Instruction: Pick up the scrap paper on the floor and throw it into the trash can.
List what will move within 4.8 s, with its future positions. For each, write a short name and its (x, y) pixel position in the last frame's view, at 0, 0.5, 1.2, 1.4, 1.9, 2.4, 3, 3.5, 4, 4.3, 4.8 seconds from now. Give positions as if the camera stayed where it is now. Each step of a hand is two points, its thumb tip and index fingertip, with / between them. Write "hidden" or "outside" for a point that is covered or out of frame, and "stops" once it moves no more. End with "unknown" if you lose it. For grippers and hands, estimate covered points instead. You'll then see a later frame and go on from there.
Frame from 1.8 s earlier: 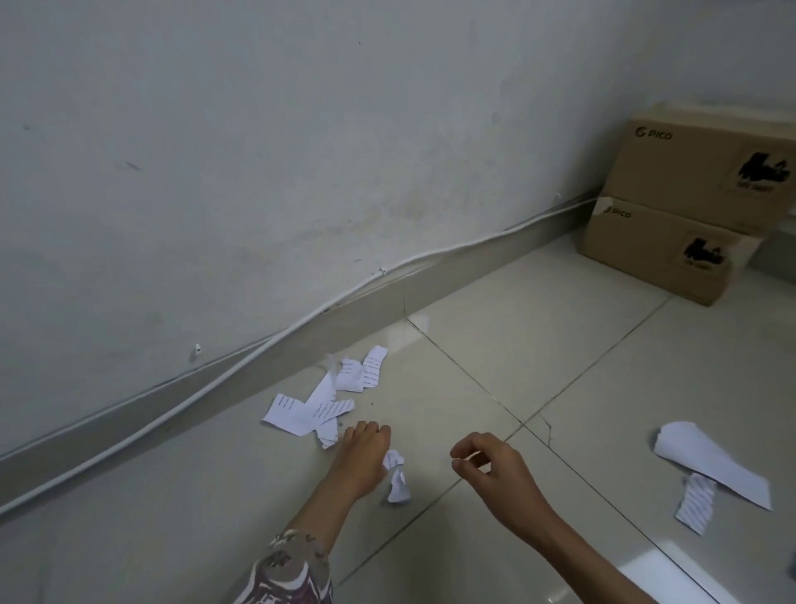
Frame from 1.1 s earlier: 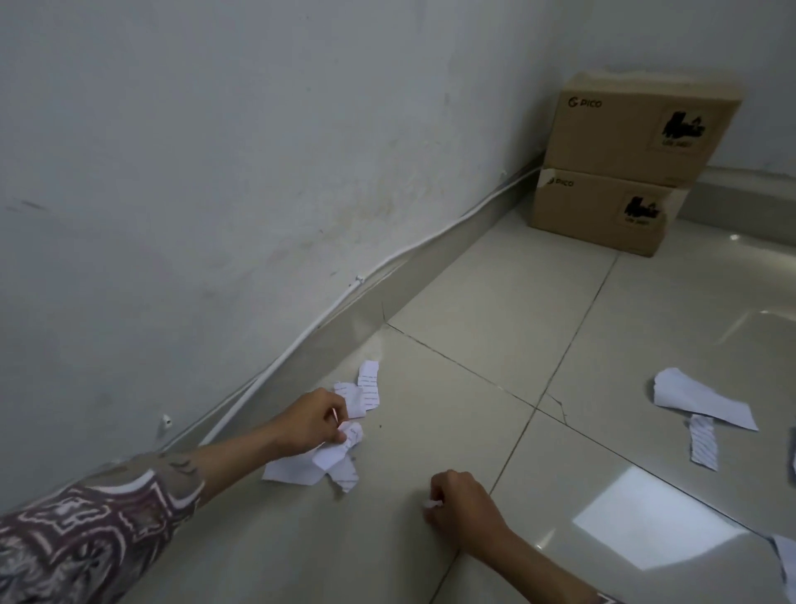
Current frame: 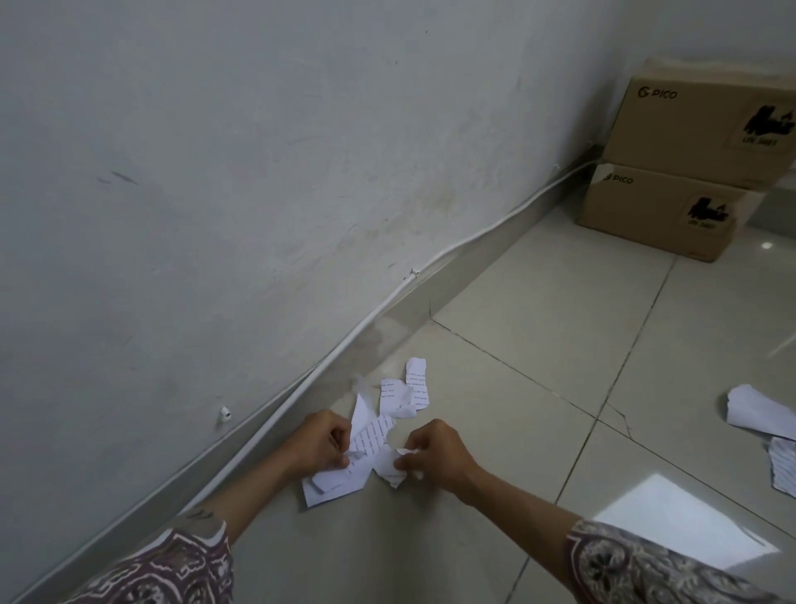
torn white paper with writing: (346, 467) (337, 450) (343, 442) (344, 443) (394, 399) (645, 304) hidden hidden hidden hidden hidden
small crumpled paper scrap: (405, 453) (393, 451) (379, 447) (375, 444) (442, 388) (771, 390) hidden hidden hidden hidden hidden
long pointed paper scrap: (383, 458) (373, 442) (370, 440) (372, 443) (435, 396) (772, 386) hidden hidden hidden hidden hidden
left hand: (345, 462)/(339, 455) (332, 442)/(324, 439) (341, 435)/(331, 430) (345, 436)/(334, 433) (397, 397)/(383, 391) (626, 308)/(626, 286) unknown
right hand: (397, 461)/(410, 469) (384, 466)/(375, 471) (375, 447)/(377, 448) (361, 444)/(365, 444) (422, 401)/(433, 382) (726, 404)/(783, 412) unknown

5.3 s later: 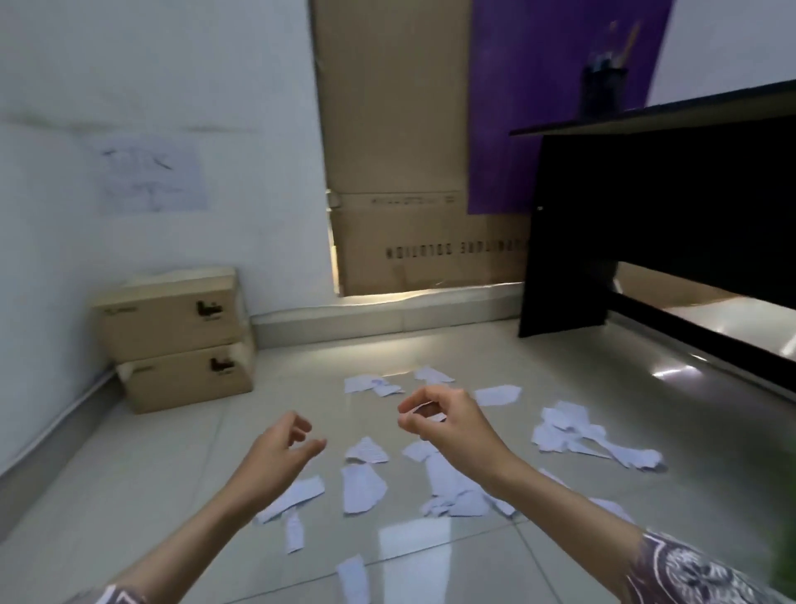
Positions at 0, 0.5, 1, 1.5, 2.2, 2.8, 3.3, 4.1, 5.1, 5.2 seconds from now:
small squarish paper scrap: outside outside outside outside outside outside outside (172, 599) outside outside
short lined paper strip: outside outside outside outside outside outside outside (187, 545) (202, 561) (209, 560)
narrow lined paper scrap: (294, 532) (294, 532) (294, 532) (294, 532) (294, 532) (294, 532) (294, 532) (292, 529) (344, 592) (341, 591)
plain white paper strip: (353, 580) (353, 580) (353, 580) (353, 580) (353, 580) (353, 580) (353, 580) (353, 580) outside outside
left hand: (323, 436)/(315, 430) (61, 568)/(41, 574) outside outside outside outside outside (169, 570)/(171, 560) (181, 594)/(186, 586) (188, 591)/(194, 584)
right hand: (399, 414)/(397, 414) (171, 522)/(169, 503) outside outside outside outside outside (282, 519)/(293, 514) (347, 592)/(348, 584) (348, 587)/(348, 584)

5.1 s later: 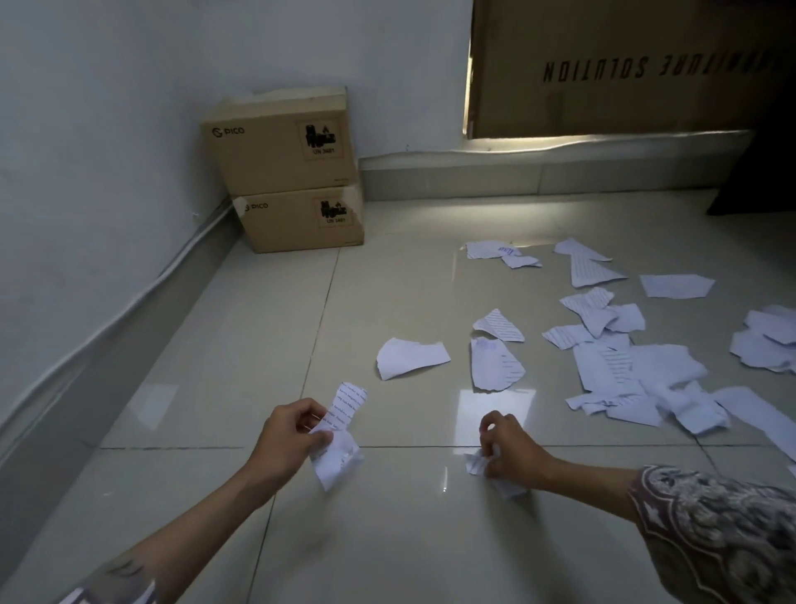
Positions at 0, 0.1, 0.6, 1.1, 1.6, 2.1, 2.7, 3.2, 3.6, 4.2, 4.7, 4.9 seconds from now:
small squarish paper scrap: (335, 461) (342, 462) (354, 465) (529, 372) outside hidden hidden hidden hidden hidden hidden hidden
short lined paper strip: (342, 408) (349, 409) (360, 411) (523, 333) outside outside hidden hidden hidden hidden hidden hidden
narrow lined paper scrap: (478, 463) (474, 462) (465, 452) (670, 343) outside hidden hidden hidden hidden hidden hidden hidden
plain white paper strip: (507, 486) (505, 486) (478, 477) (672, 376) outside hidden hidden hidden hidden hidden hidden hidden
large tapered white paper scrap: (409, 357) (409, 357) (409, 357) (409, 357) (409, 357) (409, 357) (409, 357) (409, 357) (409, 357) (416, 357) (412, 351) (400, 341)
left hand: (325, 435)/(329, 429) (332, 435)/(337, 429) (343, 436)/(348, 430) (520, 355)/(512, 358) outside unknown
right hand: (486, 468)/(485, 459) (487, 463)/(485, 459) (474, 453)/(475, 453) (658, 359)/(673, 363) outside unknown

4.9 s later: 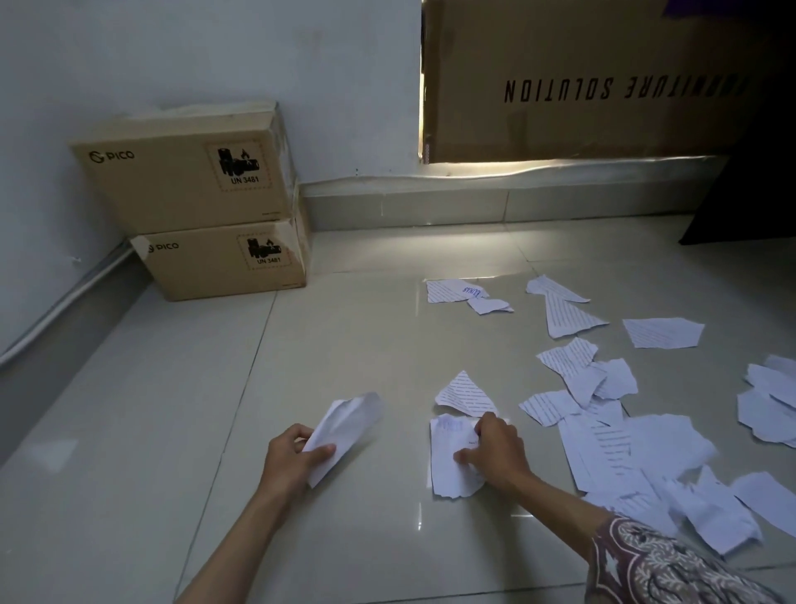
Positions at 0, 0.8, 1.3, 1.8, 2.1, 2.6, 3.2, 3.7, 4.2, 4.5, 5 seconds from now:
large tapered white paper scrap: (340, 431) (335, 416) (377, 398) (752, 282) hidden hidden hidden hidden hidden hidden hidden
wide torn paper with writing: (455, 457) (453, 427) (468, 414) (728, 363) outside hidden hidden hidden hidden hidden hidden
triangular lined paper scrap: (465, 395) (458, 383) (476, 368) (776, 344) outside hidden hidden hidden hidden hidden hidden
left hand: (332, 448)/(321, 451) (328, 435)/(308, 414) (364, 414)/(335, 392) (588, 329)/(572, 286) outside unknown
right hand: (454, 449)/(475, 429) (461, 404)/(461, 406) (476, 387)/(478, 395) (759, 340)/(764, 367) outside unknown

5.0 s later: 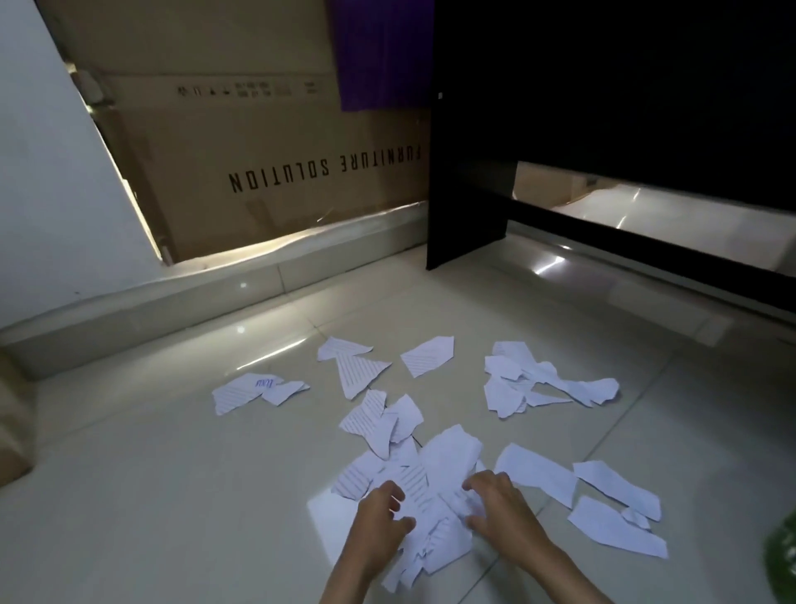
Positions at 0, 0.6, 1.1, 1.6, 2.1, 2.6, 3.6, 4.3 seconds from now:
creased white paper scrap: (470, 496) (539, 531) (580, 538) (564, 517) (634, 456) outside hidden hidden
small pointed paper scrap: hidden (495, 494) (506, 491) (510, 481) (624, 414) outside hidden hidden
left hand: (412, 513)/(405, 499) (441, 509)/(430, 499) (505, 494)/(478, 474) (495, 495)/(492, 490) (612, 415)/(641, 440) outside (767, 424)/(747, 420) (590, 498)/(585, 480)
right hand: (462, 504)/(460, 479) (525, 506)/(535, 516) (567, 517)/(581, 526) (566, 508)/(571, 510) (636, 434)/(635, 435) outside outside (647, 502)/(655, 503)

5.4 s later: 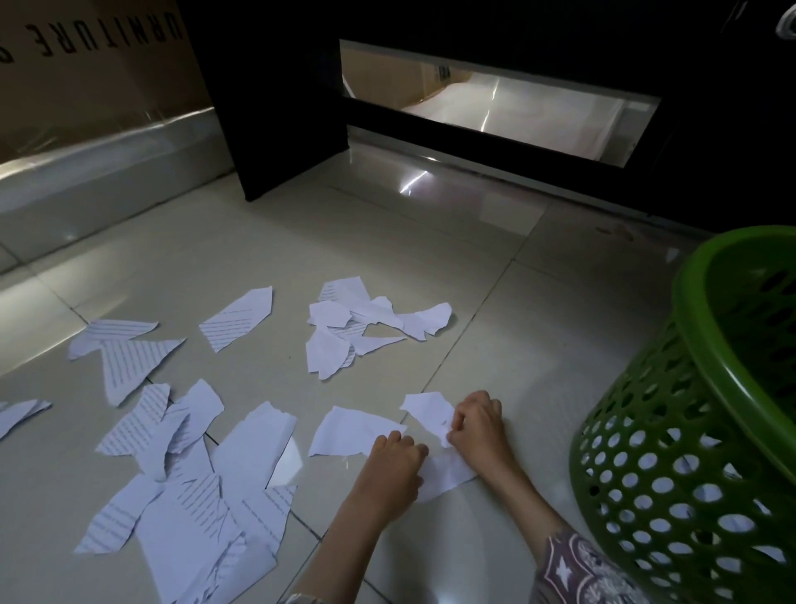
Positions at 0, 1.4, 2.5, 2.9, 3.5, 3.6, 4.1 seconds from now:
oblong white paper scrap: (443, 473) (358, 409) outside hidden hidden hidden hidden
angular white paper strip: (430, 412) (434, 400) outside hidden hidden hidden hidden
broad white paper scrap: (352, 432) (354, 400) outside hidden hidden hidden hidden
left hand: (416, 464)/(415, 449) (351, 411)/(347, 393) outside (781, 316)/(749, 224) (435, 336)/(419, 308) (369, 363)/(356, 339) (232, 507)/(221, 481)
right hand: (454, 427)/(449, 432) (444, 409)/(462, 430) outside outside (514, 334)/(515, 298) (451, 362)/(448, 331) (305, 468)/(300, 449)

